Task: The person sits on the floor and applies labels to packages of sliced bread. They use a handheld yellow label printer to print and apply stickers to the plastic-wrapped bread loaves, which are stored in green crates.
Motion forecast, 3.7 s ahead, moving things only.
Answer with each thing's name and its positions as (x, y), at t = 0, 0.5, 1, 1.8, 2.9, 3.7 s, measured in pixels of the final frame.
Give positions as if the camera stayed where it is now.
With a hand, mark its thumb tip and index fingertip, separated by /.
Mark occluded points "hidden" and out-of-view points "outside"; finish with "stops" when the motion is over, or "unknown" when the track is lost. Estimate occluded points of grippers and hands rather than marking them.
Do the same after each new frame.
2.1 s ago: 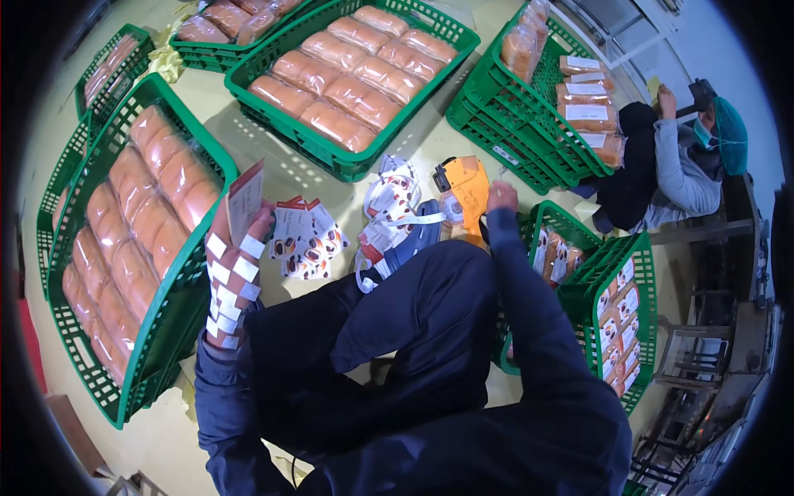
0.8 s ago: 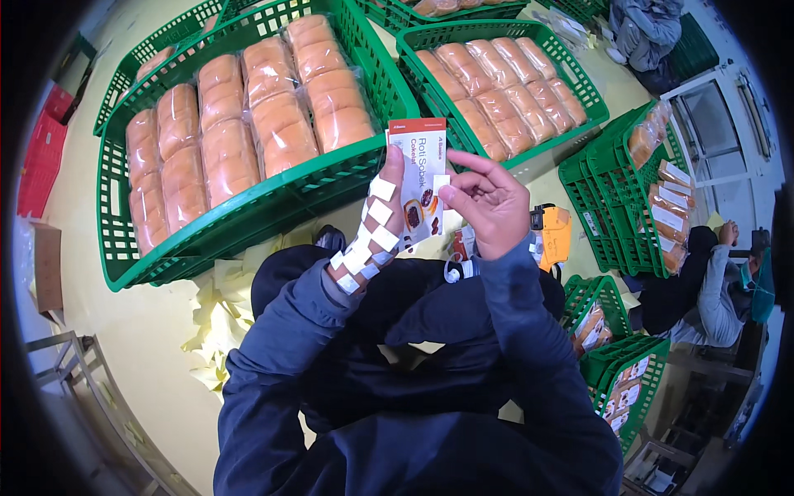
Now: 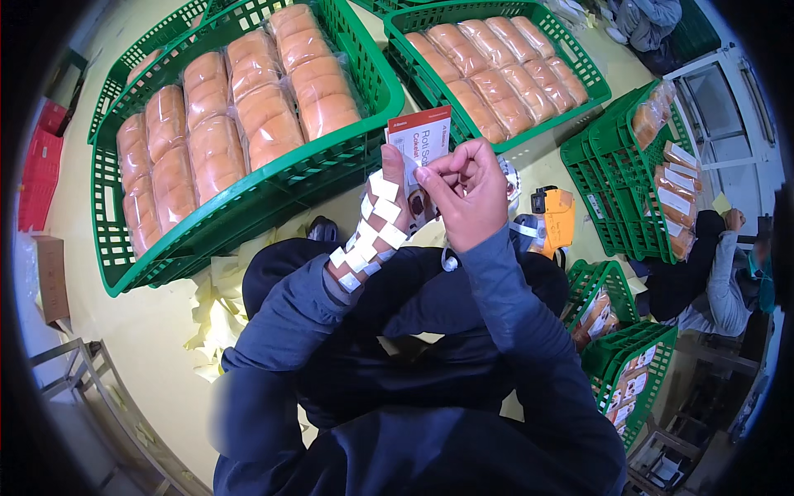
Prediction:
stack of bread label cards: (418, 155) (391, 143) (360, 118) (415, 153) (418, 164) (356, 123)
single bread label card: hidden (410, 149) (435, 144) hidden hidden hidden
single bread label card: hidden hidden hidden hidden (429, 170) (422, 190)
left hand: (379, 138)/(436, 152) (413, 149)/(423, 143) (399, 137)/(387, 124) (439, 176)/(420, 127) (414, 151)/(433, 154) (372, 126)/(378, 113)
right hand: (422, 172)/(452, 165) (427, 169)/(448, 159) (443, 158)/(453, 143) (432, 186)/(428, 174) (426, 167)/(458, 134) (437, 167)/(454, 149)

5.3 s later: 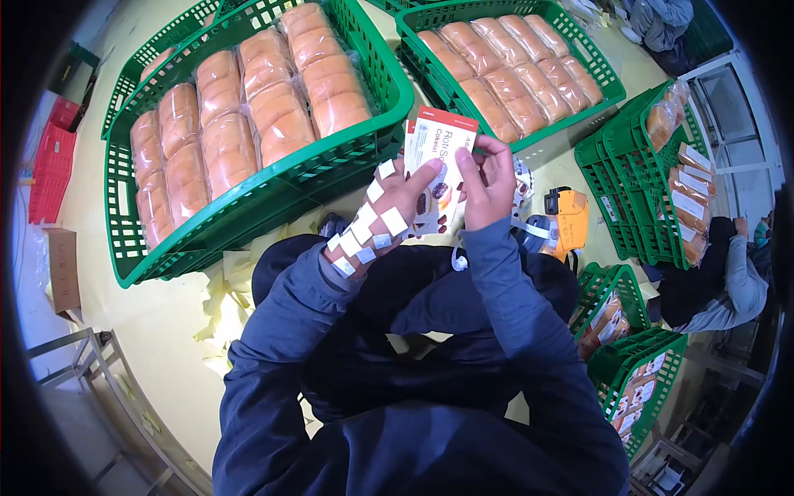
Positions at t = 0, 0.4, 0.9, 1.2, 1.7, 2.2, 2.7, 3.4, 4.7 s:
stack of bread label cards: (429, 167) (396, 144) (412, 161) (424, 164) (427, 185) (432, 177) (409, 145) (414, 171) (434, 180)
single bread label card: (442, 167) (459, 149) hidden hidden hidden hidden hidden hidden hidden
left hand: (429, 157)/(438, 161) (415, 152)/(416, 147) (424, 199)/(440, 174) (426, 208)/(444, 181) (404, 134)/(444, 151) (418, 142)/(448, 157) (423, 167)/(418, 150) (430, 212)/(443, 196) (411, 140)/(448, 149)
right hand: (450, 156)/(471, 134) (473, 151)/(472, 148) (438, 181)/(436, 164) (428, 199)/(430, 188) (435, 180)/(442, 178) (436, 168)/(461, 138) (445, 163)/(446, 165) (450, 170)/(442, 163) (443, 172)/(449, 168)

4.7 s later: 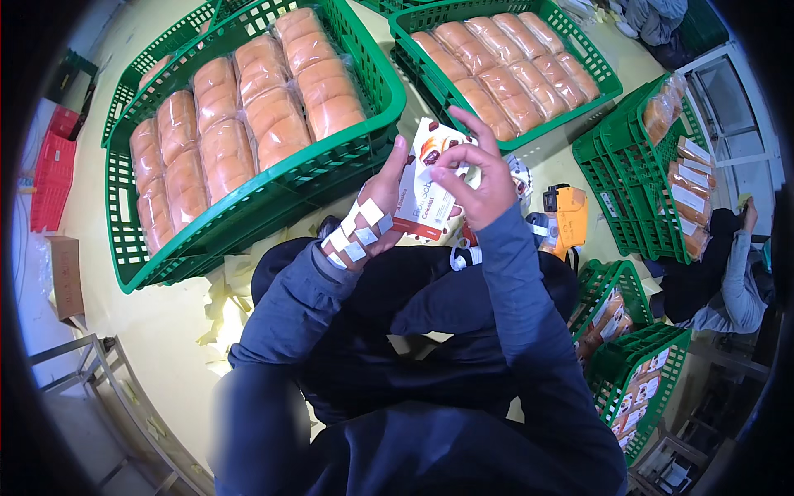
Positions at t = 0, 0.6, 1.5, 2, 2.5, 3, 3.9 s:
stack of bread label cards: (429, 180) (454, 171) (409, 173) (424, 191) (418, 171) (368, 127) (429, 173)
single bread label card: hidden hidden hidden hidden (438, 181) (456, 168) hidden
left hand: (405, 141)/(443, 149) (455, 192)/(454, 163) (404, 164)/(409, 142) (404, 140)/(441, 151) (421, 153)/(445, 159) (391, 130)/(389, 118) (433, 180)/(440, 175)
right hand: (439, 172)/(444, 168) (504, 144)/(529, 137) (479, 166)/(485, 160) (437, 190)/(440, 184) (435, 173)/(465, 142) (463, 158)/(461, 150) (445, 189)/(449, 181)

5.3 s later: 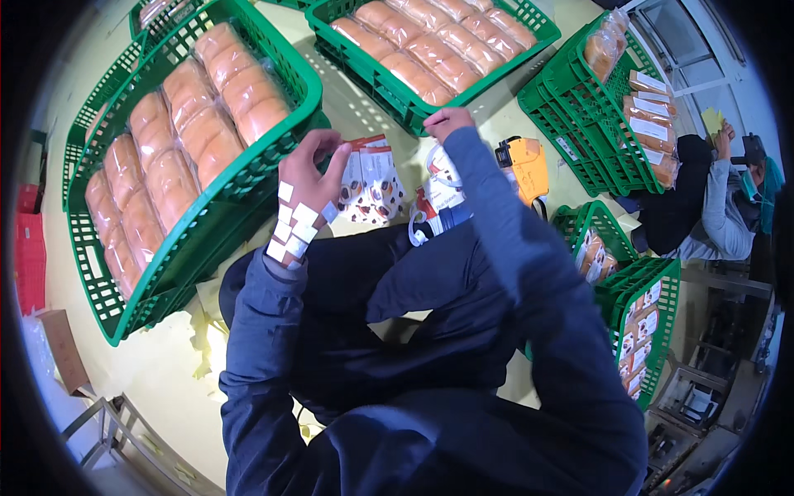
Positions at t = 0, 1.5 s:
pile of bread label cards: (444, 174) (475, 140)
right hand: (428, 128)/(429, 122) (495, 138)/(503, 122)

